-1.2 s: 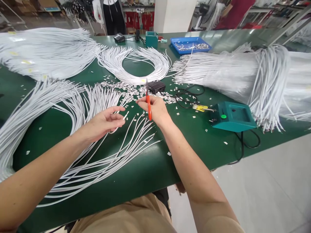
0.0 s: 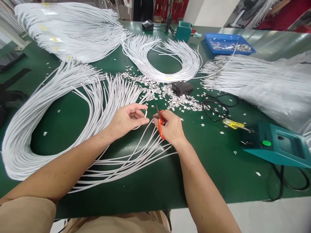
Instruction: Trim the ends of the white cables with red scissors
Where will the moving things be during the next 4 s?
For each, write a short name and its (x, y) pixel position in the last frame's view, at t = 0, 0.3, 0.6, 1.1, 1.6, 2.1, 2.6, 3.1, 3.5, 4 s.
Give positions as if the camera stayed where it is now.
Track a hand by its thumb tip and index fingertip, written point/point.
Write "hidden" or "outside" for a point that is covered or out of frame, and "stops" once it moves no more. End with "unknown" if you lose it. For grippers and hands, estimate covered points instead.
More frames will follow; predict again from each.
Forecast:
red scissors: (160, 122) (155, 122) (157, 120) (168, 117) (168, 117) (162, 121) (155, 123) (154, 122) (161, 121) (169, 117)
left hand: (150, 120)/(148, 109) (150, 121)/(148, 109) (149, 120)/(148, 107) (150, 119)/(150, 107) (149, 119)/(151, 109) (148, 117)/(149, 114) (149, 118)/(148, 115) (145, 117)/(147, 117) (145, 115)/(148, 115) (148, 119)/(150, 117)
right hand: (156, 119)/(156, 121) (154, 119)/(157, 125) (154, 118)/(159, 125) (153, 113)/(151, 113) (152, 115)/(151, 114) (153, 118)/(155, 122) (152, 121)/(158, 127) (153, 120)/(156, 125) (153, 119)/(156, 123) (154, 113)/(153, 113)

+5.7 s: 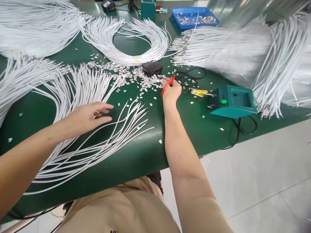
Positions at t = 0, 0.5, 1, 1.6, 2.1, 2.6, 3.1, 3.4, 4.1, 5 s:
red scissors: (168, 84) (165, 85) (161, 84) (139, 90) (167, 83) (166, 83) (158, 84) (141, 90) (136, 94) (129, 97)
few white cables: hidden hidden (125, 113) (110, 111) (120, 118) (130, 114) (125, 115) (116, 116) (114, 114) (111, 113)
left hand: (113, 117)/(113, 109) (136, 119)/(140, 118) (135, 101)/(134, 102) (120, 94)/(117, 89) (128, 106)/(132, 97) (140, 112)/(138, 114) (132, 103)/(130, 104) (123, 98)/(120, 98) (120, 98)/(113, 88) (115, 93)/(115, 78)
right hand: (164, 79)/(163, 81) (161, 79)/(160, 86) (152, 75)/(152, 83) (124, 90)/(120, 88) (159, 73)/(159, 81) (158, 73)/(157, 80) (145, 77)/(148, 85) (125, 87)/(125, 89) (118, 91)/(119, 91) (128, 96)/(131, 98)

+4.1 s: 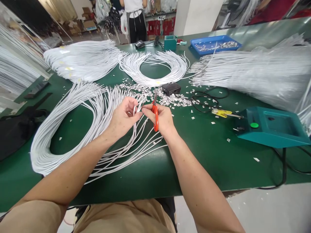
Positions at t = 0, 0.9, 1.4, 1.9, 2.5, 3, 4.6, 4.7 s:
red scissors: (155, 113) (149, 114) (149, 113) (156, 110) (180, 104) (178, 107) (138, 134) (150, 119)
thick bunch of white cables: (110, 107) (110, 107) (110, 107) (110, 107) (110, 107) (110, 107) (92, 128) (87, 137)
thin bunch of white cables: (129, 155) (129, 155) (129, 155) (129, 155) (129, 155) (112, 162) (104, 194) (104, 194)
left hand: (141, 115)/(137, 107) (139, 111)/(140, 99) (138, 112)/(139, 100) (138, 111)/(139, 99) (125, 127)/(125, 121) (109, 170)/(109, 146) (97, 147)/(97, 139) (85, 158)/(88, 146)
right hand: (142, 110)/(142, 109) (148, 113)/(150, 115) (149, 112)/(152, 115) (152, 107)/(158, 114) (177, 101)/(178, 107) (175, 104)/(175, 111) (140, 128)/(141, 128) (151, 118)/(151, 119)

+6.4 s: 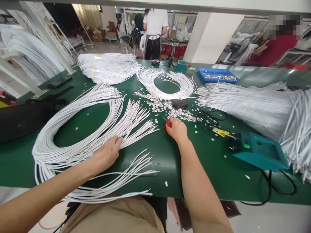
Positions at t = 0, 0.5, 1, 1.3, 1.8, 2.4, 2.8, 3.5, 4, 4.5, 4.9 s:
red scissors: (168, 125) (169, 123) (156, 127) (167, 119) (161, 115) (157, 118) (154, 126) (152, 125) (155, 123) (158, 119) (158, 119)
thick bunch of white cables: (119, 135) (119, 130) (121, 127) (127, 125) (127, 121) (130, 123) (128, 122) (128, 122) (128, 122) (130, 124) (131, 123)
single white cable: hidden hidden hidden hidden (139, 125) (137, 135) (134, 132) (136, 134) (135, 133) (135, 134) (137, 138)
left hand: (115, 148)/(122, 145) (115, 138)/(118, 134) (140, 116)/(142, 117) (148, 121)/(145, 122) (146, 116)/(145, 118) (149, 120)/(146, 120) (146, 117)/(144, 116) (145, 118)/(143, 117) (145, 118)/(143, 117) (147, 119)/(144, 119) (148, 120)/(144, 120)
right hand: (169, 125)/(168, 126) (170, 121)/(168, 123) (159, 126)/(157, 127) (162, 112)/(162, 118) (152, 110)/(154, 115) (148, 114)/(149, 118) (149, 123)/(152, 126) (150, 123)/(153, 128) (149, 121)/(151, 125) (149, 115)/(150, 117) (151, 113)/(151, 118)

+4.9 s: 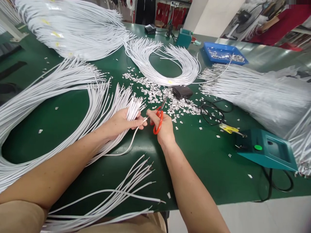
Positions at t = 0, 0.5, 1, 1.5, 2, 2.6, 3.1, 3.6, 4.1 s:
red scissors: (159, 118) (154, 120) (150, 120) (157, 119) (167, 119) (161, 118) (161, 118) (150, 123) (149, 122)
single white cable: (131, 142) (128, 136) (127, 136) (128, 136) (135, 136) (135, 143) stops
left hand: (146, 121)/(139, 119) (142, 116)/(143, 105) (141, 116)/(141, 107) (142, 116)/(142, 105) (143, 115)/(143, 112) (145, 118)/(139, 116) (142, 115)/(136, 112) stops
right hand: (149, 110)/(149, 115) (149, 116)/(151, 121) (152, 117)/(152, 120) (149, 113)/(151, 118) (155, 115)/(157, 123) (147, 113)/(146, 112) (147, 114)/(148, 120) (146, 121)/(150, 126) (145, 120)/(151, 127)

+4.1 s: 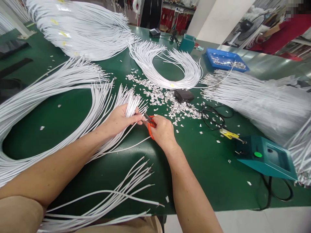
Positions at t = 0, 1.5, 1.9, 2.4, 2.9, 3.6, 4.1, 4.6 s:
red scissors: (150, 124) (160, 121) (160, 122) (165, 126) (157, 122) (154, 124) (150, 125) (154, 125)
single white cable: (130, 129) (131, 129) (132, 130) (133, 140) stops
left hand: (145, 116)/(138, 114) (145, 119)/(139, 116) (146, 121)/(141, 116) (144, 121)/(141, 115) (146, 123)/(140, 117) (144, 119)/(141, 114) stops
right hand: (146, 121)/(152, 129) (149, 116)/(148, 118) (149, 115)/(148, 117) (155, 123)/(158, 127) (144, 117)/(144, 118) (147, 121)/(148, 124) (146, 122)/(151, 129) (147, 120)/(150, 124)

